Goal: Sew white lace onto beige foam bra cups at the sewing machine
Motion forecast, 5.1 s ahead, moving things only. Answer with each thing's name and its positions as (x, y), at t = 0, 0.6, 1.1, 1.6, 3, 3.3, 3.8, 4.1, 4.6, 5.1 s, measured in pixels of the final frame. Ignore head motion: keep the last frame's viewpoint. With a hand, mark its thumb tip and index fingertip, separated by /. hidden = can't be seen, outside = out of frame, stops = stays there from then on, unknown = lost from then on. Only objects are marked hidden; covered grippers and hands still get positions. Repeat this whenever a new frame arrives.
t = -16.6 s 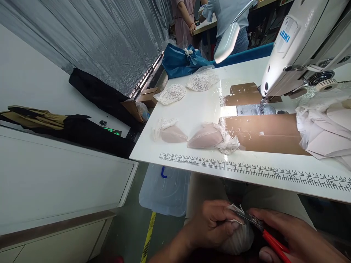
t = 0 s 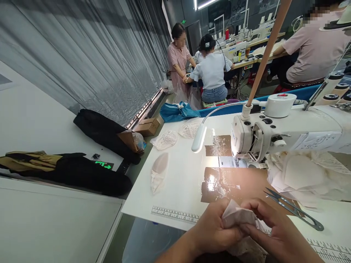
beige bra cup with white lace: (242, 226) (236, 219) (241, 236) (237, 228) (228, 234) (227, 235) (232, 235) (236, 235) (234, 219) (218, 169)
left hand: (250, 233)/(243, 228) (219, 221)/(225, 233) (231, 244)/(235, 231) (222, 216)/(224, 217) (228, 242)/(228, 226) (228, 239)/(225, 227) (231, 220)/(230, 224) (237, 224)/(233, 219) (231, 197)/(225, 201) (235, 179)/(235, 181)
right hand: (245, 221)/(247, 220) (258, 210)/(265, 215) (241, 232)/(238, 228) unknown

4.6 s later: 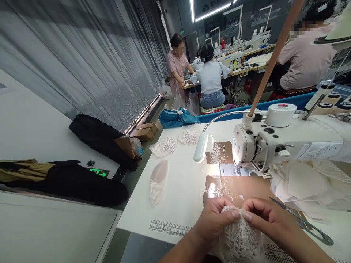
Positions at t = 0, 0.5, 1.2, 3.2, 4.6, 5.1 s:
beige bra cup with white lace: (240, 235) (219, 177) (225, 179) (221, 180) (203, 174) (201, 178)
dark metal thread snips: (303, 222) (303, 222) (303, 222) (303, 222) (303, 222) (289, 210)
left hand: (236, 210)/(229, 214) (237, 188)/(238, 190) (238, 179)/(242, 177) (229, 203)/(232, 189) (203, 180)/(210, 172) (201, 183)/(209, 178)
right hand: (242, 211)/(248, 222) (255, 184)/(249, 189) (258, 188)/(240, 178) unknown

